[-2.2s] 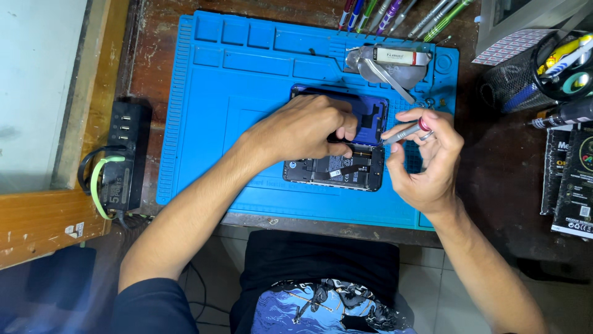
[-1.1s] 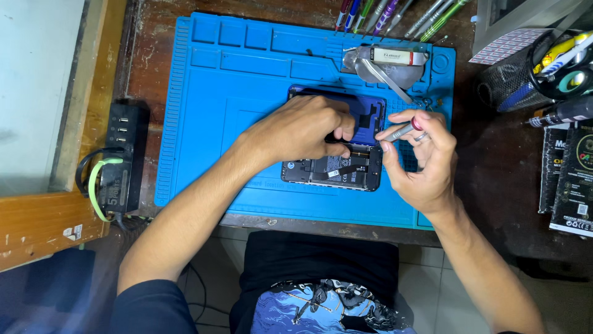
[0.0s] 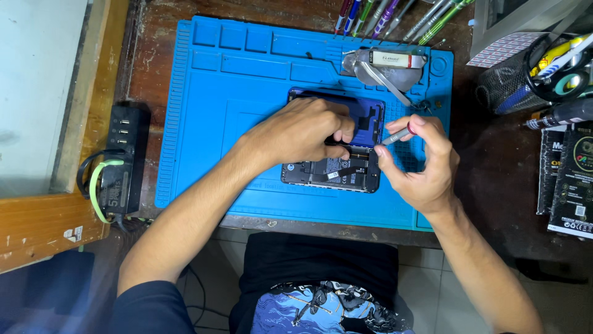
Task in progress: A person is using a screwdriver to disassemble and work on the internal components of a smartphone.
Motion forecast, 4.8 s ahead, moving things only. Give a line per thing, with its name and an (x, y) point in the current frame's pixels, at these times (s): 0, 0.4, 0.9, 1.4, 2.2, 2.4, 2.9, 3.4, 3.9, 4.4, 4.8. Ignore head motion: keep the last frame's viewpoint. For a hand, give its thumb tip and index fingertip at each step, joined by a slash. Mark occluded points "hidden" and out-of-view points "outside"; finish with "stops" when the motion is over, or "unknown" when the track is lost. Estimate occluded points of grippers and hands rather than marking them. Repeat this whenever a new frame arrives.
silver precision screwdriver with red cap: (397, 136) (400, 134) (402, 131) (406, 127) (432, 119) (429, 120) (413, 123) (408, 130) (408, 136) stops
left hand: (343, 155)/(342, 144) (341, 155)/(342, 145) (340, 155)/(344, 144) (341, 153)/(345, 144) (374, 151)/(366, 149) (353, 136)/(348, 132) (343, 133)/(343, 126) (352, 154)/(338, 145) (346, 150)/(343, 144) stops
right hand: (384, 142)/(416, 114) (388, 142)/(420, 110) (385, 141)/(422, 107) (387, 139)/(427, 100) (410, 127)/(480, 87) (413, 125)/(472, 84) (396, 132)/(437, 92) (385, 135)/(429, 106) (391, 145)/(423, 118) (390, 145)/(420, 123) (390, 144)/(416, 119)

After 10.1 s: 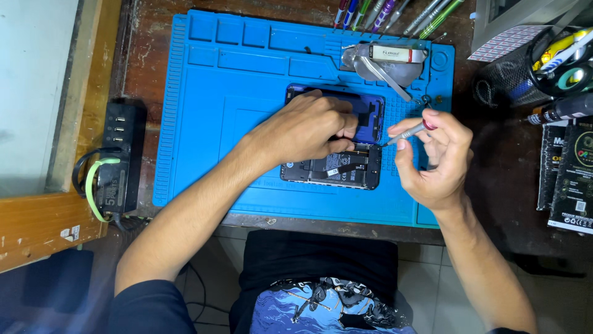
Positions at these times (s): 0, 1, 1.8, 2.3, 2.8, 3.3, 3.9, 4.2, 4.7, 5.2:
silver precision screwdriver with red cap: (409, 133) (409, 132) (410, 132) (408, 133) (407, 135) (407, 135) (407, 132) (408, 128) (425, 119) (416, 122)
left hand: (347, 147)/(339, 141) (346, 149)/(342, 142) (346, 148)/(340, 142) (346, 148)/(341, 142) (347, 148)/(339, 142) (347, 149)/(338, 143) (347, 149)/(338, 143) (346, 149)/(341, 143) (367, 155)/(367, 142) (365, 157)/(366, 145)
right hand: (399, 140)/(426, 115) (399, 137)/(427, 113) (404, 136)/(429, 112) (395, 137)/(423, 114) (396, 139)/(425, 116) (400, 139)/(426, 117) (400, 136)/(426, 112) (394, 135)/(426, 104) (412, 124)/(459, 89) (404, 126)/(440, 94)

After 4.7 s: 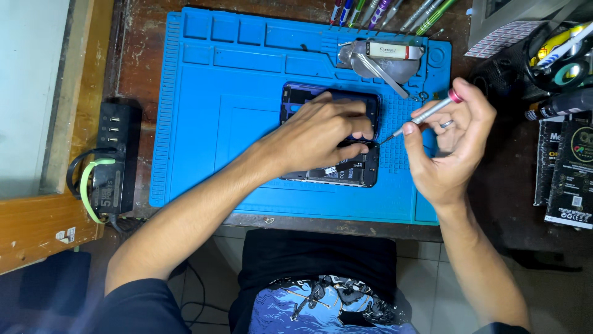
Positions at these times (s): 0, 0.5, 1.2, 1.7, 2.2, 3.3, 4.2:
silver precision screwdriver with red cap: (423, 116) (414, 119) (417, 118) (439, 110) (444, 103) (426, 102) (413, 121)
left hand: (365, 152)/(365, 140) (363, 154)/(364, 142) (371, 152)/(369, 142) (370, 149)/(380, 140) (373, 144)/(381, 141) (376, 135)/(377, 115) (342, 128)/(344, 118)
right hand: (411, 121)/(457, 85) (402, 123)/(438, 90) (405, 122)/(443, 90) (426, 111)/(476, 79) (426, 107)/(473, 75) (409, 115)/(447, 73) (391, 136)/(438, 86)

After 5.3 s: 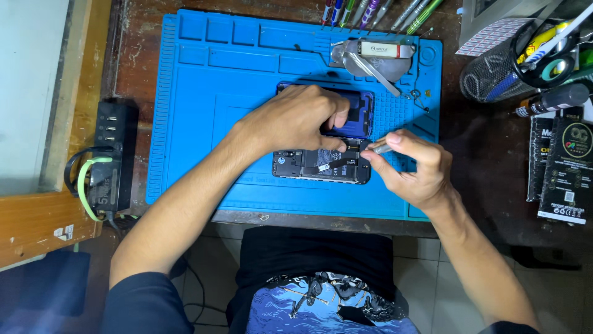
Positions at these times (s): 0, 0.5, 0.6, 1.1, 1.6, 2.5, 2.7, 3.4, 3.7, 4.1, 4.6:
right hand: (368, 155)/(390, 136) (369, 153)/(386, 135) (366, 156)/(389, 135) (375, 151)/(396, 127) (374, 148)/(399, 126) (376, 152)/(394, 132) (368, 150)/(391, 134) (372, 150)/(392, 133) (379, 149)/(394, 134) (375, 147)/(393, 131) (370, 150)/(390, 129)

